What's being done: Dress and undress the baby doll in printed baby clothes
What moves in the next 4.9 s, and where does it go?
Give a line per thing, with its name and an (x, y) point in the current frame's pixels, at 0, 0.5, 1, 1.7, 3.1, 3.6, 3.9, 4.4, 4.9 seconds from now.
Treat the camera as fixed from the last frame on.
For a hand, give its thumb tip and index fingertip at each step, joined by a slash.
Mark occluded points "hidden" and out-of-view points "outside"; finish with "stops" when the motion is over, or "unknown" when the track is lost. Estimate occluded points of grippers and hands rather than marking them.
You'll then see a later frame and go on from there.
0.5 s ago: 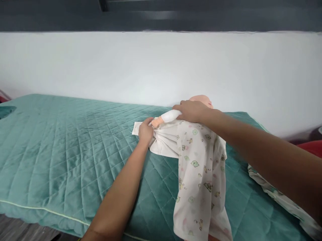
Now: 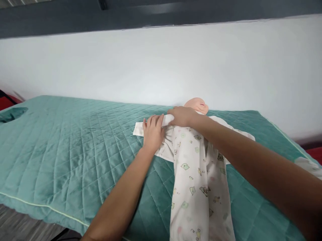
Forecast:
baby doll with white cloth body: (196, 137) (195, 135) (193, 139) (185, 123) (177, 124) (187, 133) stops
white baby pants with green bear print: (200, 184) (200, 184) (200, 184) (200, 184) (200, 184) (190, 171) (190, 172) (190, 178) (191, 190)
white baby shirt with faint print: (166, 147) (168, 151) (224, 150) (222, 148) (219, 147) (227, 148) stops
left hand: (161, 127)/(163, 115) (168, 127)/(171, 121) (221, 131)/(217, 131) (216, 133)/(217, 129) (212, 129)/(211, 125) (183, 119)/(181, 115) (185, 120)/(182, 120) (187, 119)/(185, 126) (184, 124)/(177, 135)
right hand: (171, 121)/(169, 115) (220, 130)/(216, 120) (228, 127)/(227, 123) (227, 125)/(225, 127) (240, 122)/(240, 117) (197, 130)/(195, 117) (193, 136)/(195, 117) (190, 137)/(194, 122) (197, 139)/(198, 143)

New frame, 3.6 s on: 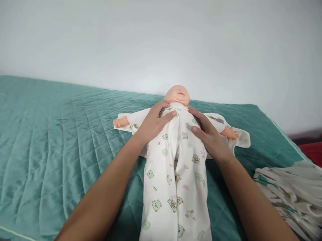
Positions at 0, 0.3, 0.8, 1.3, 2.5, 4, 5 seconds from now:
white baby pants with green bear print: (176, 177) (175, 178) (175, 187) (174, 205) (176, 213) (175, 201) (175, 205)
left hand: (174, 112)/(172, 107) (176, 113)/(172, 112) (178, 112)/(175, 121) (173, 118)/(164, 131) (150, 135)/(148, 146) (161, 151)/(158, 145) (161, 191)/(153, 180)
right hand: (189, 126)/(189, 110) (184, 133)/(189, 109) (180, 134)/(187, 115) (188, 137)/(189, 141) (193, 175)/(195, 162) (189, 168)/(199, 177) (190, 162)/(194, 166)

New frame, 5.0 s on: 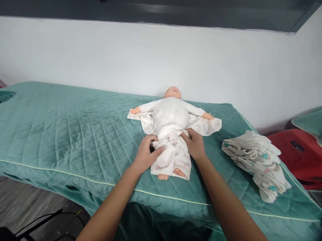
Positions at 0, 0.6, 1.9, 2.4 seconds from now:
white baby pants with green bear print: (171, 153) (169, 158) (147, 200) hidden
left hand: (163, 147)/(158, 142) (167, 148)/(162, 146) (136, 143)/(123, 131) unknown
right hand: (180, 132)/(183, 137) (172, 179)/(178, 151) unknown

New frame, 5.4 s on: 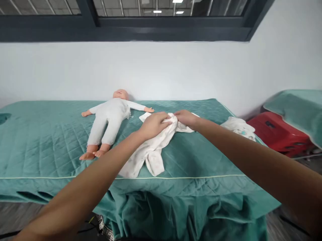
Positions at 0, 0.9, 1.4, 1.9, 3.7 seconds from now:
white baby pants with green bear print: (148, 149) (115, 174) hidden outside hidden
white baby shirt with faint print: (171, 125) (131, 213) hidden outside hidden
white baby shirt with teal print: (238, 128) (238, 128) (238, 128) (238, 128) (184, 127)
white baby pants with teal print: (262, 160) (262, 160) (262, 160) (262, 160) (192, 138)
left hand: (169, 122)/(168, 123) (100, 162)/(95, 149) outside outside (167, 122)/(168, 120)

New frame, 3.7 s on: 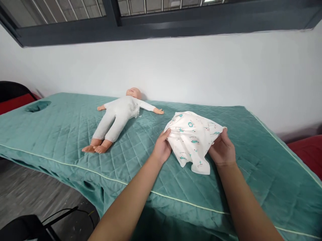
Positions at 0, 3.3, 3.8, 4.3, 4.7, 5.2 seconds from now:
white baby shirt with teal print: (191, 137) hidden hidden (155, 173) (171, 166) (176, 130)
white baby pants with teal print: (199, 154) (280, 175) (286, 183) stops
right hand: (222, 127)/(215, 124) (251, 174)/(244, 158) (182, 146)/(178, 115) (178, 136)/(185, 133) (188, 133)/(190, 128) (244, 117)/(221, 107)

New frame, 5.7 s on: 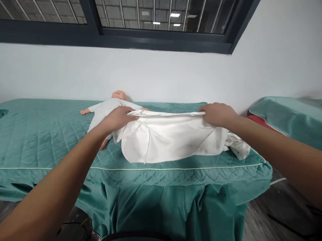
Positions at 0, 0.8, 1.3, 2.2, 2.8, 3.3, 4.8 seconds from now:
white baby shirt with teal print: (171, 136) (165, 141) (166, 142) (164, 129) (165, 128) (166, 127) (168, 128)
left hand: (138, 115)/(135, 116) (158, 127)/(152, 120) (160, 129)/(154, 121) (158, 116)/(153, 113) (160, 119)/(153, 116) (161, 123)/(155, 119) (160, 120)/(156, 115)
right hand: (207, 115)/(199, 113) (169, 130)/(178, 123) (169, 131)/(177, 126) (170, 117)/(175, 113) (168, 120)/(174, 116) (174, 127)/(172, 121) (183, 114)/(180, 111)

